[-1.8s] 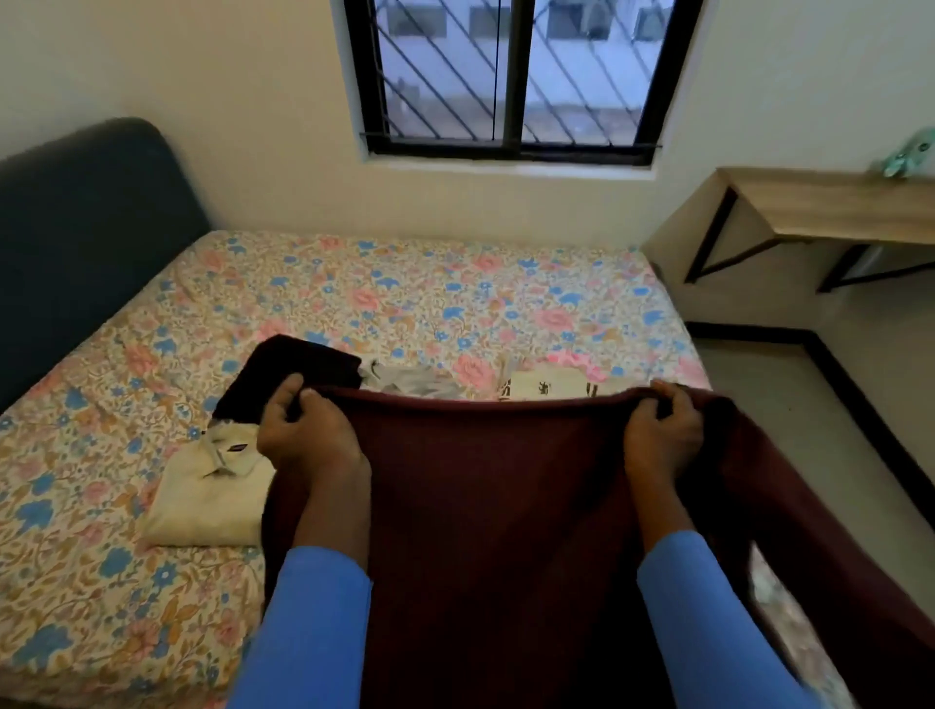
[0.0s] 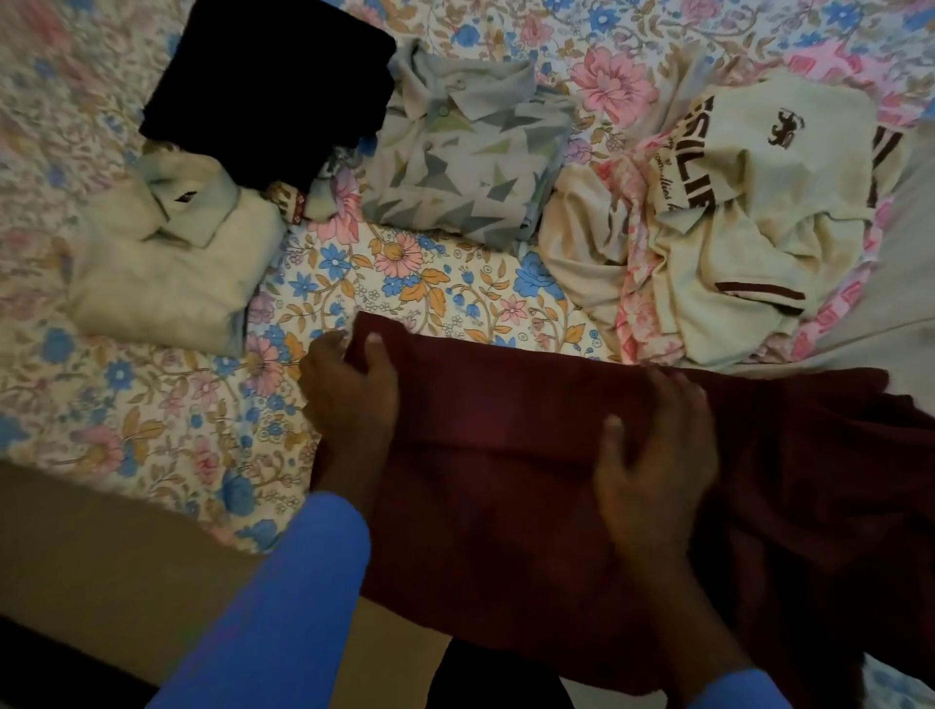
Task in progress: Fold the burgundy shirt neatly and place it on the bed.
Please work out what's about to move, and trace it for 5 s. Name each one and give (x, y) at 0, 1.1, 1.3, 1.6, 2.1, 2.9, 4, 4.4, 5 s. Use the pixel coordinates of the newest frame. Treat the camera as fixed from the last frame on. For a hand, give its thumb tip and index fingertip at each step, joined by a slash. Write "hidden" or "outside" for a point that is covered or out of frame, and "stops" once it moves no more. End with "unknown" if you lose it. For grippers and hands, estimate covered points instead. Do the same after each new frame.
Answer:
burgundy shirt: (614, 504) (590, 516) (601, 520) (623, 523) (602, 527) (574, 502) (603, 550) (577, 506) (598, 509)
left hand: (377, 333)/(345, 334) (631, 424)/(619, 364) (635, 423)/(625, 364) (635, 424)/(626, 364) (637, 430)/(634, 370) (639, 468)/(658, 407) (611, 486)/(621, 430) (609, 479)/(622, 441) (660, 671)/(673, 586)
right hand: (598, 408)/(635, 364) outside (922, 430)/(912, 430) outside outside/(908, 557) outside (671, 558)/(676, 525) (836, 597)/(858, 549) (909, 544)/(895, 531)

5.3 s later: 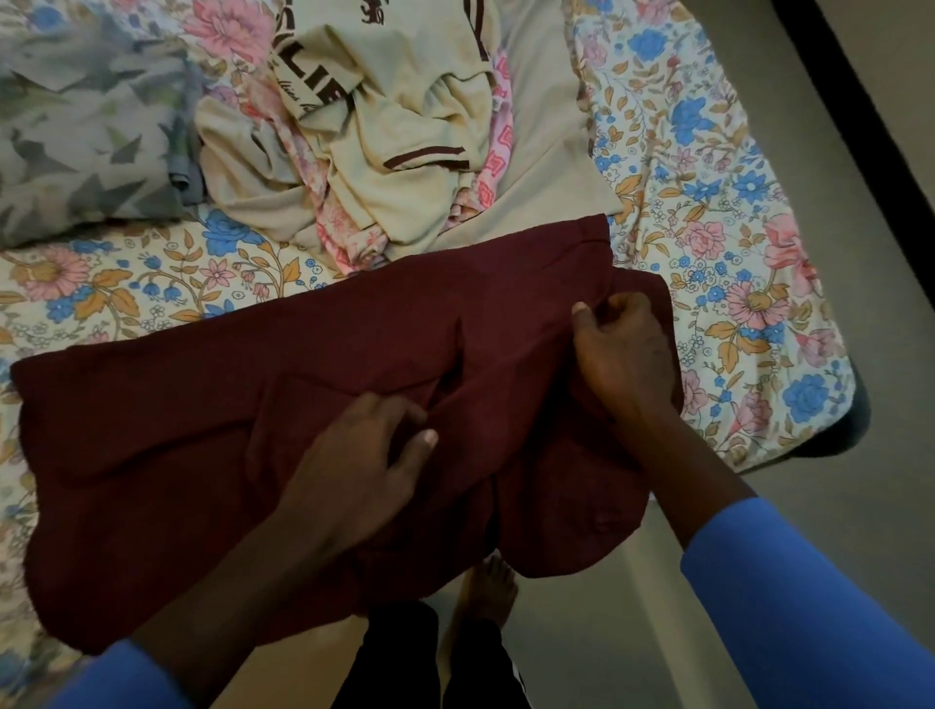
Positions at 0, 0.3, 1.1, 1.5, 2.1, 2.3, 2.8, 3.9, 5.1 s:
burgundy shirt: (358, 417) (355, 426) (367, 428) (373, 428) (373, 427) (374, 429) (367, 432) (376, 424) (378, 463)
left hand: (438, 428)/(428, 423) (487, 409)/(475, 396) (384, 373)/(375, 377) (309, 407)/(273, 405) (292, 437)/(272, 428) (273, 437)/(252, 455) (215, 358)/(168, 335) (345, 526)/(318, 504) (159, 671)/(152, 684)
right hand: (580, 302)/(605, 304) (570, 327)/(597, 319) (524, 271)/(535, 228) (459, 313)/(502, 263) (428, 342)/(458, 287) (433, 343)/(465, 294) (472, 313)/(522, 278) (511, 455)/(513, 470) (520, 536)/(520, 529)

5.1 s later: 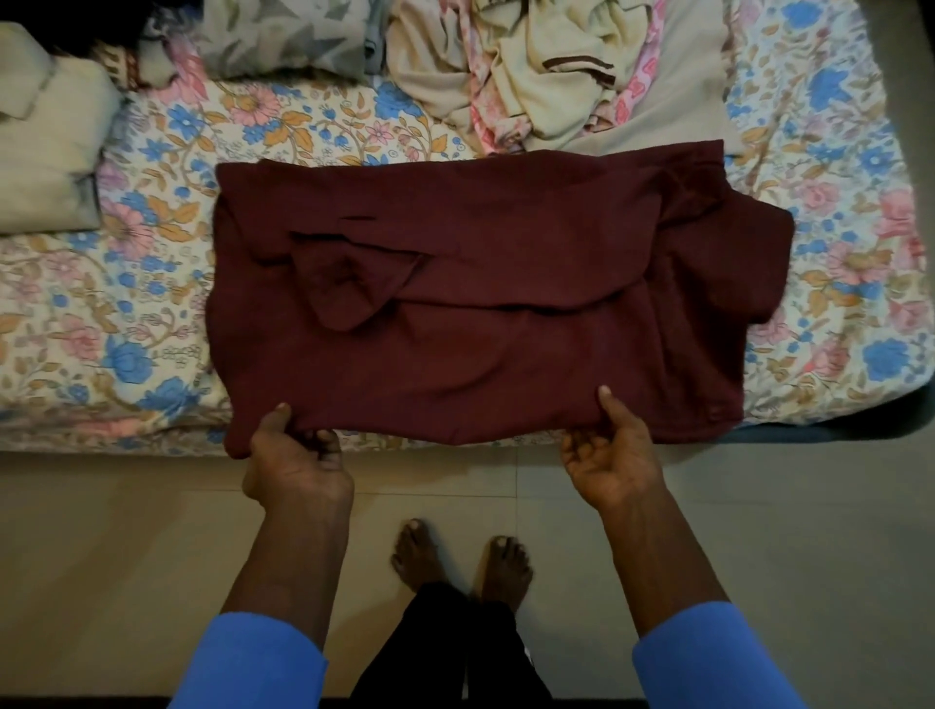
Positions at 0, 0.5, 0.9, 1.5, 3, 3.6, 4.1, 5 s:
burgundy shirt: (489, 300) (494, 251) (490, 248) (501, 244) (515, 248) (520, 238) (516, 243) (508, 244)
left hand: (295, 403)/(289, 410) (261, 242)/(261, 238) (220, 286)/(221, 308) (220, 227)/(200, 233) (565, 253)/(535, 242) (549, 278)/(538, 294) (578, 331)/(534, 325) (572, 187)/(539, 149)
right hand: (599, 383)/(594, 387) (530, 206)/(538, 216) (471, 295)/(513, 258) (477, 280)/(512, 250) (743, 243)/(752, 244) (652, 283)/(684, 236) (579, 313)/(661, 245) (721, 234)/(755, 209)

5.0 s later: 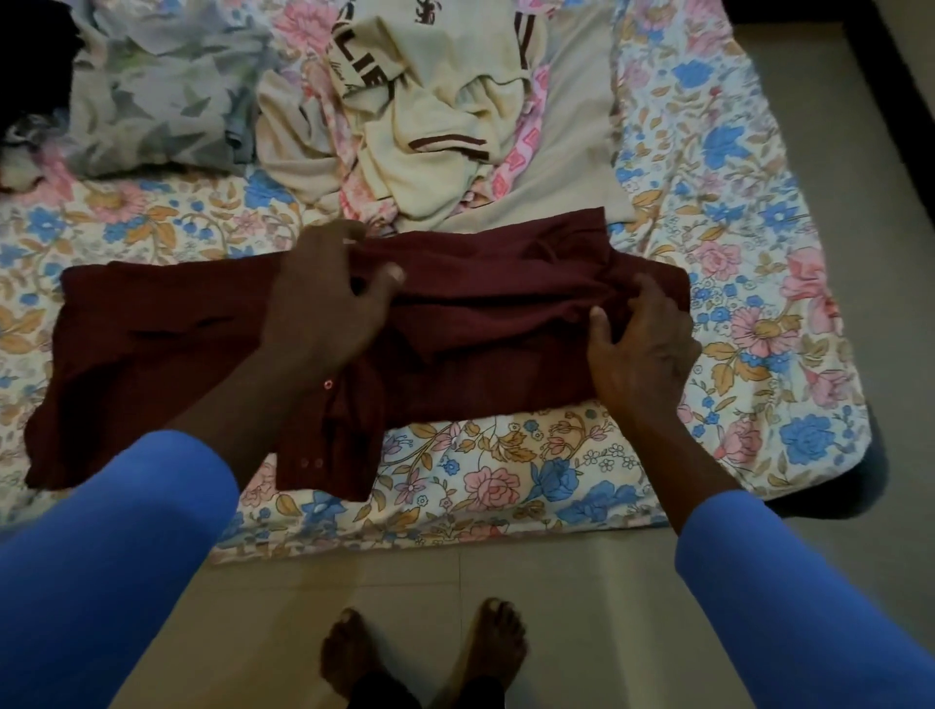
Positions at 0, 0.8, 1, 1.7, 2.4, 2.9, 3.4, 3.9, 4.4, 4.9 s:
burgundy shirt: (373, 336) (379, 320) (376, 322) (359, 335) (369, 319) (359, 315) (365, 328) (375, 326) (361, 323) (378, 326)
left hand: (410, 283)/(380, 242) (386, 280)/(353, 248) (330, 282)/(332, 257) (341, 163)/(354, 159) (515, 42)/(486, 36) (408, 331)/(369, 353) (448, 230)/(441, 236) (363, 261)/(343, 241) (190, 320)/(125, 305) (230, 284)/(241, 282)
right hand: (602, 314)/(637, 285) (496, 307)/(567, 272) (481, 303)/(567, 263) (496, 267)/(566, 262) (543, 248)/(501, 258) (547, 283)/(553, 270) (587, 291)/(627, 292) (454, 295)/(488, 265) (436, 294)/(469, 245) (404, 269)/(432, 224)

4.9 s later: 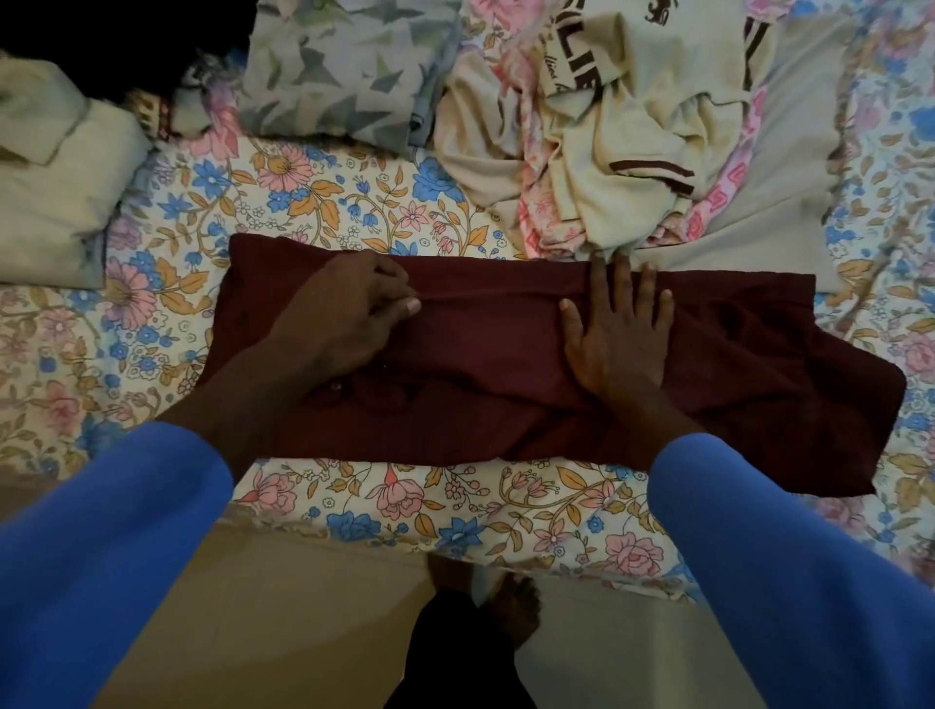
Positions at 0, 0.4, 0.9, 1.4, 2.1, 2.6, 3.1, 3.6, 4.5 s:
burgundy shirt: (541, 363) (530, 362) (547, 363) (549, 366) (505, 368) (516, 366) (503, 368) (501, 360) (637, 378)
left hand: (413, 299)/(416, 294) (442, 318)/(421, 344) (325, 314)/(328, 309) (283, 333)/(244, 272) (226, 398)/(157, 353) (296, 443)/(288, 394) (264, 371)/(245, 337) (283, 328)/(213, 329) (571, 349)/(541, 318)
right hand: (571, 301)/(608, 255) (572, 302)/(608, 255) (573, 304)/(608, 257) (395, 373)/(407, 316) (332, 395)/(331, 336) (369, 308)/(368, 295) (306, 292)/(319, 281) (314, 389)/(311, 326) (607, 349)/(539, 349)

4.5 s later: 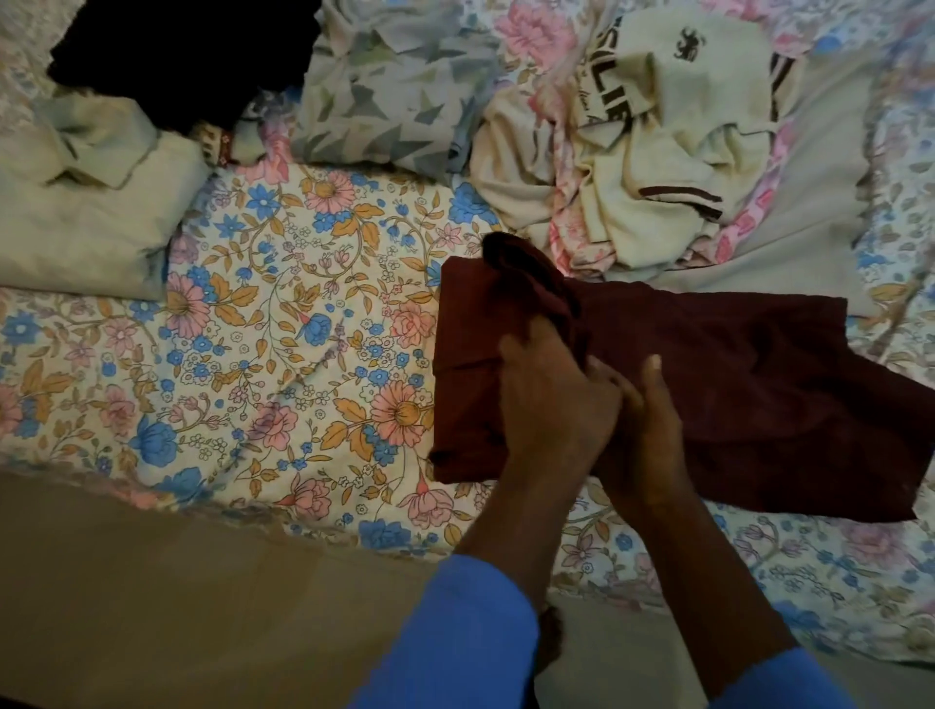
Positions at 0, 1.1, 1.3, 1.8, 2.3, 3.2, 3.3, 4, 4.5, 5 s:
burgundy shirt: (672, 395) (672, 390) (680, 391) (677, 388) (656, 384) (663, 381) (665, 381) (659, 393) (777, 403) (796, 392)
left hand: (608, 364)/(577, 335) (605, 341)/(600, 322) (601, 312)/(604, 303) (590, 355)/(597, 342) (568, 487)/(569, 430) (560, 459)/(571, 437) (554, 456)/(566, 437) (536, 355)/(507, 341) outside/(862, 358) (836, 481)/(873, 394)
right hand: (642, 367)/(573, 365) (595, 416)/(624, 388) (642, 402)/(650, 374) (642, 366)/(675, 352) (615, 484)/(637, 488) (631, 476)/(638, 472) (638, 487)/(645, 481) (691, 412)/(706, 392) (904, 490)/(866, 486) outside/(930, 442)

